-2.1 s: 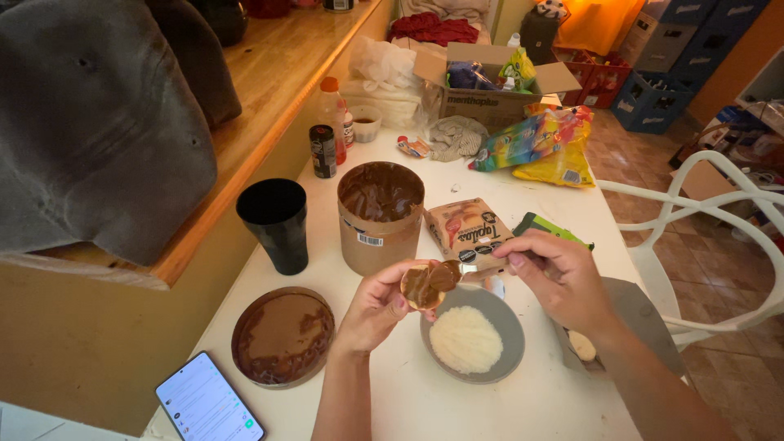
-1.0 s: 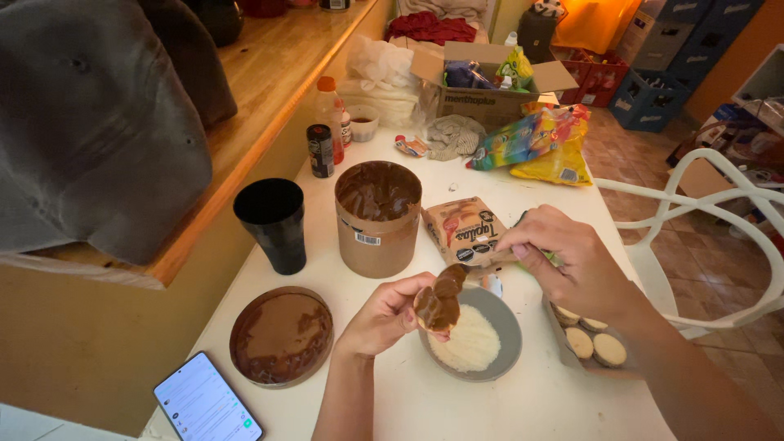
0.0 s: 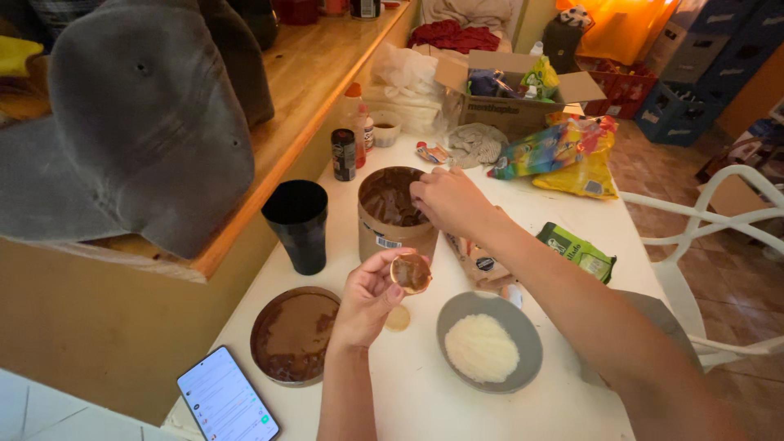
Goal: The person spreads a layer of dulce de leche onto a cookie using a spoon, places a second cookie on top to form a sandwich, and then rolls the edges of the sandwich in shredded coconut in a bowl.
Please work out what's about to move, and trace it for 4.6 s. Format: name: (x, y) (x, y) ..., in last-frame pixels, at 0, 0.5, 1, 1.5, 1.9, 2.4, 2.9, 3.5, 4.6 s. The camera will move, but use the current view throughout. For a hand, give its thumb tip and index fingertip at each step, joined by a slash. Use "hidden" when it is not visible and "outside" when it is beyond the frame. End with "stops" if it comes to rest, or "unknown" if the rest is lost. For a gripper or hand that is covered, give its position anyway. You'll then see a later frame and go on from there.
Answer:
metal spoon: (414, 211) (437, 214) stops
round cookie spread with dulce de leche: (410, 273) (365, 255) (392, 261) (426, 274) (421, 270) (432, 268) (451, 294) (453, 292) (455, 272)
plain round cookie: (397, 317) (395, 316) (410, 309) (447, 259) (435, 261) (442, 259) (458, 280) (462, 278) (462, 261)
left hand: (401, 288)/(410, 251) (362, 272)/(362, 236) (398, 284)/(384, 243) (434, 295)/(420, 250) (433, 289)/(416, 247) (446, 283)/(427, 252) (456, 306)/(448, 267) (457, 300)/(451, 275) (460, 283)/(454, 268)
right hand: (422, 204)/(420, 199) (397, 323)/(402, 304) (414, 312)/(410, 301) (455, 265)/(444, 264) (452, 287)/(434, 269) (446, 288)/(444, 259) (455, 307)/(462, 276) (458, 306)/(467, 280) (459, 284)/(465, 261)

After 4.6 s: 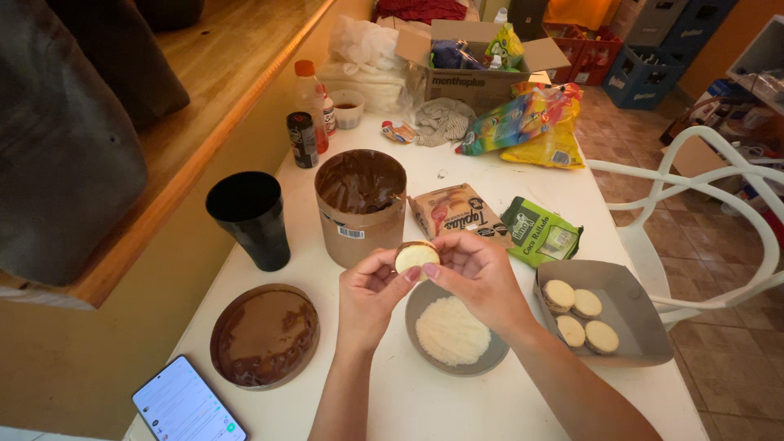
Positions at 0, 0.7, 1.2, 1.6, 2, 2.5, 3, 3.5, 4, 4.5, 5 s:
metal spoon: (403, 197) (403, 197) (403, 197) (403, 197) (397, 195) (390, 190) (392, 227) (402, 231) (413, 198) (428, 209) (473, 229)
round cookie spread with dulce de leche: (416, 260) (427, 267) (428, 268) (422, 268) (367, 247) (329, 242) (324, 242) (327, 241) (330, 241) (334, 240) (342, 242)
plain round cookie: (416, 251) (422, 257) (423, 260) (419, 260) (367, 243) (329, 240) (324, 238) (327, 239) (330, 238) (334, 237) (342, 239)
left hand: (422, 271)/(415, 256) (431, 276)/(418, 254) (430, 278)/(419, 258) (428, 279)/(420, 263) (370, 249)/(365, 242) (329, 246)/(324, 242) (323, 244)/(320, 240) (326, 245)/(322, 239) (329, 243)/(326, 239) (333, 243)/(329, 241) (344, 243)/(339, 239)
right hand: (422, 272)/(427, 247) (424, 276)/(427, 249) (425, 278)/(431, 253) (422, 279)/(426, 254) (393, 204)/(388, 188) (399, 177)/(400, 177) (407, 247)/(409, 247) (435, 264)/(431, 263) (451, 201)/(443, 200) (458, 210)/(449, 211) (494, 231)/(480, 238)

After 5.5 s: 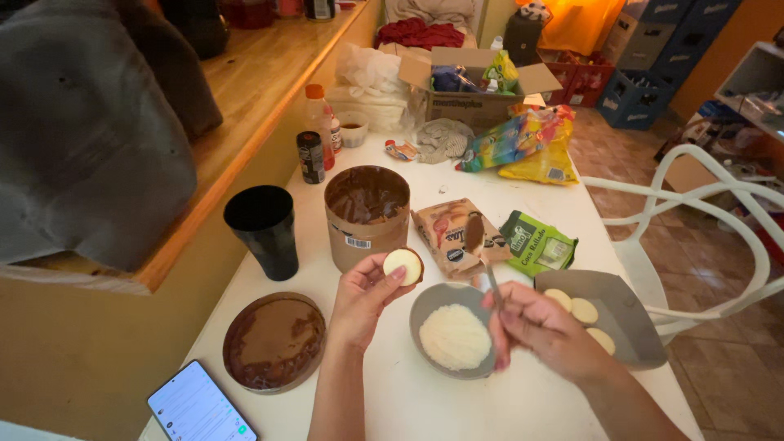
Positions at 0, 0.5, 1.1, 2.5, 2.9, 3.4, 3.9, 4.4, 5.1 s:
metal spoon: (488, 267) (468, 277) (474, 285) (483, 287) (481, 288) (480, 288) (488, 288) stops
round cookie spread with dulce de leche: (403, 267) (430, 299) (425, 292) (430, 294) (423, 284) (421, 278) (429, 285) (427, 279) (425, 285)
plain round cookie: (404, 265) (431, 296) (426, 289) (432, 291) (426, 282) (424, 276) (431, 282) stops
left hand: (402, 272)/(401, 262) (432, 302)/(433, 292) (427, 291)/(428, 281) (435, 293)/(439, 281) (427, 283)/(428, 270) (425, 277)/(426, 266) (434, 283)/(434, 272) stops
right hand: (506, 311)/(488, 308) (539, 282)/(502, 270) (556, 300)/(513, 284) (558, 303)/(521, 288) (555, 311)/(516, 294) (550, 311)/(512, 295) (563, 306)/(525, 291) stops

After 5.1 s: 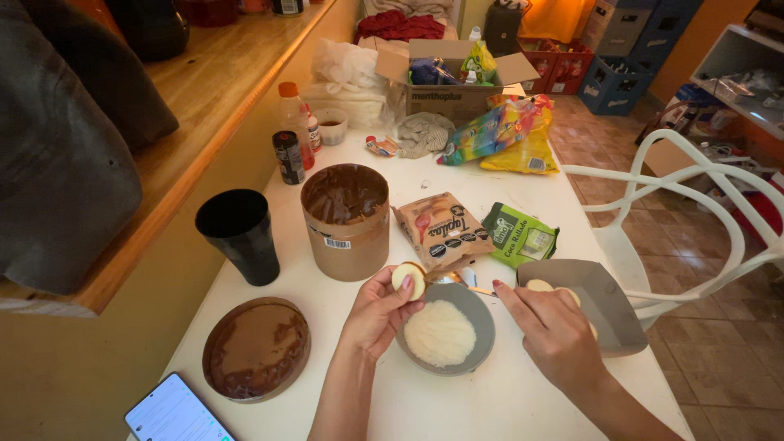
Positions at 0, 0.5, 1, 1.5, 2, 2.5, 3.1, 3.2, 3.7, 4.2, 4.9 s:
metal spoon: (466, 288) (457, 292) (397, 194) (401, 217) (356, 292) (308, 375) stops
round cookie spread with dulce de leche: (408, 282) (401, 271) (387, 269) (381, 260) (265, 262) (341, 268) (439, 297) (440, 296) (444, 317) (450, 329) (441, 330)
plain round cookie: (410, 278) (403, 269) (388, 265) (382, 257) (269, 257) (345, 263) (437, 289) (438, 289) (446, 311) (452, 322) (441, 324)
left hand: (413, 280)/(414, 272) (403, 271)/(406, 263) (399, 277)/(384, 261) (383, 268)/(379, 255) (271, 274)/(269, 256) (341, 279)/(344, 259) (441, 306)/(436, 294) (441, 305)/(436, 294) (417, 281)/(406, 266) (410, 279)/(403, 264) (410, 279)/(403, 264)
right hand: (540, 300)/(501, 287) (530, 302)/(496, 291) (442, 211)/(424, 196) (447, 239)/(431, 224) (423, 310)/(404, 295) (371, 363)/(367, 336) (445, 302)/(441, 291) (444, 300)/(442, 291) (446, 325)/(454, 311) (453, 335)/(452, 311) (440, 340)/(438, 307)

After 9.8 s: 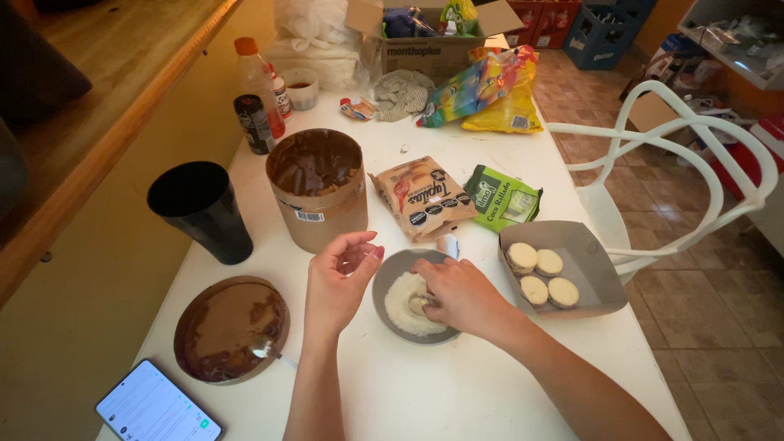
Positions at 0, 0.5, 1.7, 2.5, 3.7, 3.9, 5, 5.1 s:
round cookie spread with dulce de leche: (420, 304) (425, 296) (553, 253) stops
plain round cookie: (421, 298) (427, 290) (552, 259) stops
plain round cookie: hidden hidden hidden hidden hidden hidden (346, 257) (337, 270)
left hand: (384, 251)/(376, 236) (380, 254)/(374, 236) (378, 256)/(372, 237) (327, 246)/(342, 239) (349, 249)/(348, 235) (350, 248)/(348, 234) (362, 278)/(345, 245) (354, 287)/(336, 257)
right hand: (427, 310)/(422, 278) (432, 304)/(426, 268) (558, 252)/(561, 226) (450, 251)/(426, 239) (437, 220)/(436, 221) (438, 228)/(440, 219) (384, 263)/(366, 243) (385, 258)/(370, 241)

